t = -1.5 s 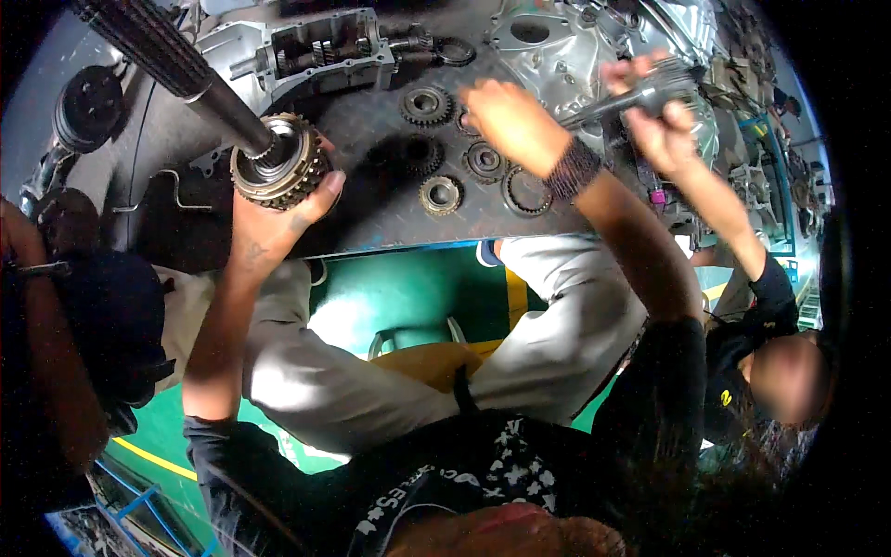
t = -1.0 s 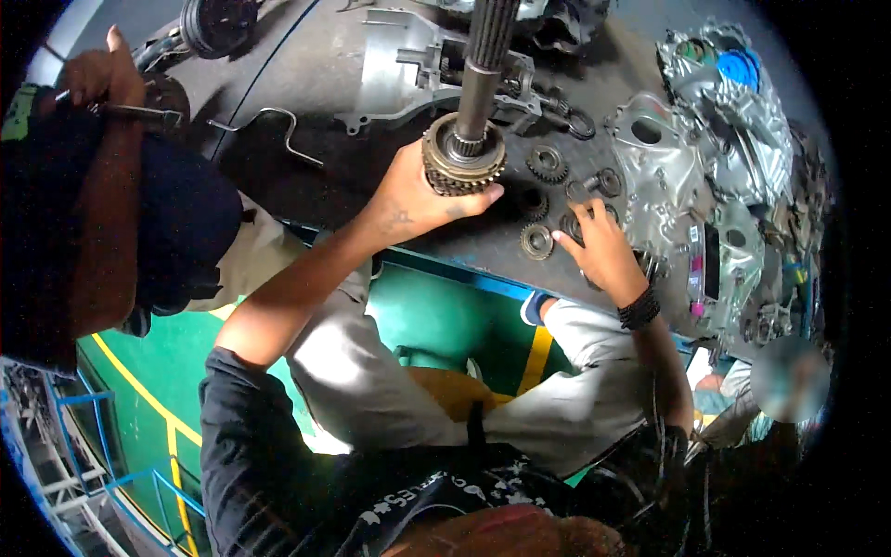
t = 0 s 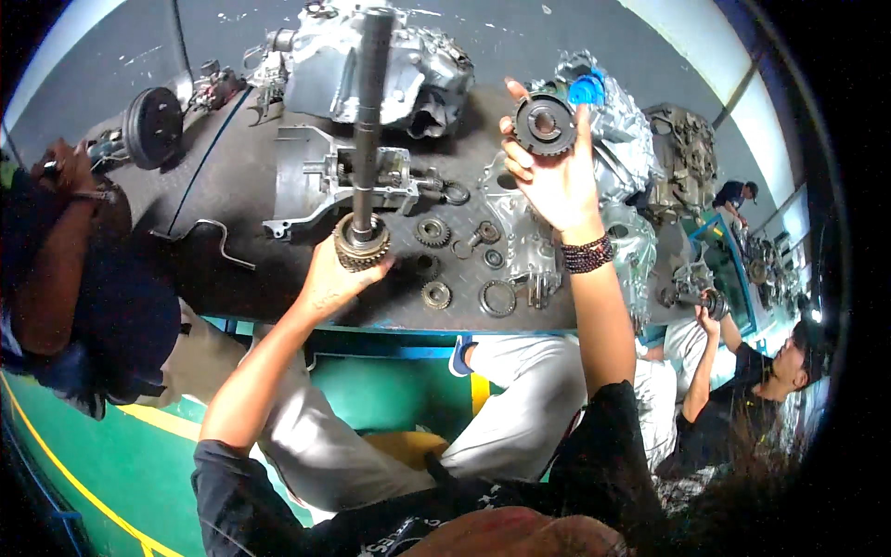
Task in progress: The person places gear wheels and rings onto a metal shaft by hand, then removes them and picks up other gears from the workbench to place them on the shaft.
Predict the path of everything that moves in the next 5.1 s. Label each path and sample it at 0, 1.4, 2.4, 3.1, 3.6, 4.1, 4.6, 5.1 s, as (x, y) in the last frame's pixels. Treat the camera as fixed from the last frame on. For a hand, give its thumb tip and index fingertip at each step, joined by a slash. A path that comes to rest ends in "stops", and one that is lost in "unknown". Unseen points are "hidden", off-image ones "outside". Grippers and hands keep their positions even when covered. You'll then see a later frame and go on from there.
long splined metal shaft with gears: (362, 216) (375, 199) (389, 198) (355, 215) (374, 212) (334, 219) (325, 217) (366, 207)
dark toothed hub gear: (544, 124) (355, 130) (368, 231) (358, 234) (371, 232) (352, 234) (335, 237) (366, 232)
left hand: (392, 264)/(376, 228) (393, 255)/(381, 221) (395, 267)/(380, 228) (379, 266)/(373, 244) (388, 265)/(383, 235) (364, 263)/(358, 235) (376, 263)/(369, 234) (389, 262)/(364, 231)
right hand: (588, 103)/(510, 88) (375, 160)/(335, 61) (350, 256)/(347, 190) (322, 255)/(357, 203) (330, 239)/(375, 204) (319, 260)/(358, 206) (419, 192)/(418, 166) (426, 278)/(426, 247)

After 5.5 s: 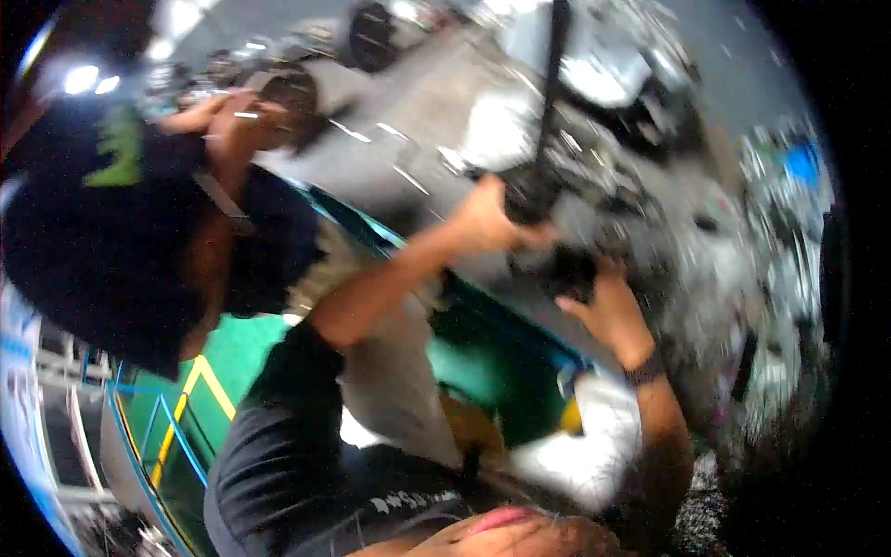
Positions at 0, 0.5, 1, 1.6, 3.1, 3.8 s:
long splined metal shaft with gears: (539, 167) (508, 173) (514, 172) (508, 166) (484, 149) (501, 153)
dark toothed hub gear: (532, 194) (508, 196) (513, 195) (508, 189) (493, 179) (506, 183)
left hand: (538, 241)/(539, 206) (534, 243)/(537, 218) (537, 241)/(539, 219) (535, 237)/(537, 214) (520, 220)/(523, 201) (529, 220)/(532, 208)
right hand: (565, 302)/(595, 254) (586, 308)/(577, 281) (577, 323)/(593, 292) (627, 361)/(634, 311) unknown

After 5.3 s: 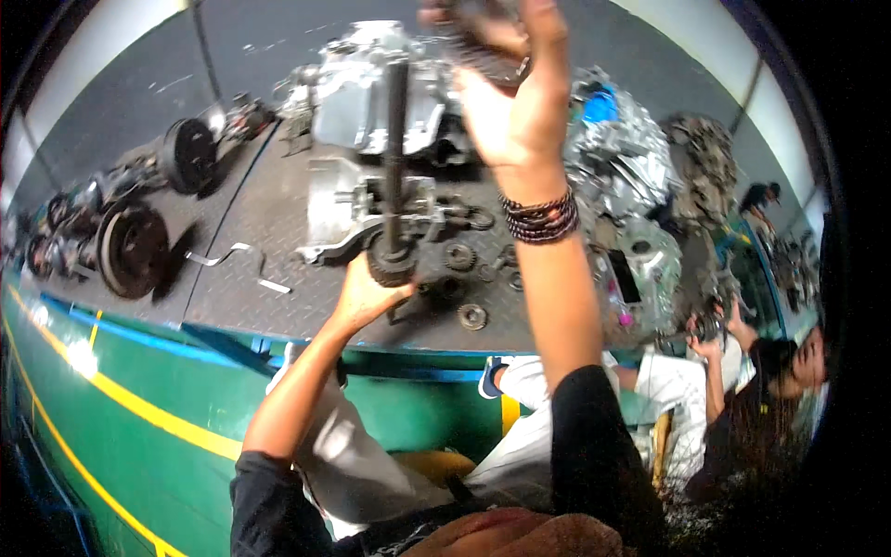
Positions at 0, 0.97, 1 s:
large metal sleeve ring: (484, 38) (393, 259) (393, 261)
right hand: (549, 2)/outside (344, 90)/outside (342, 118)/(368, 21)

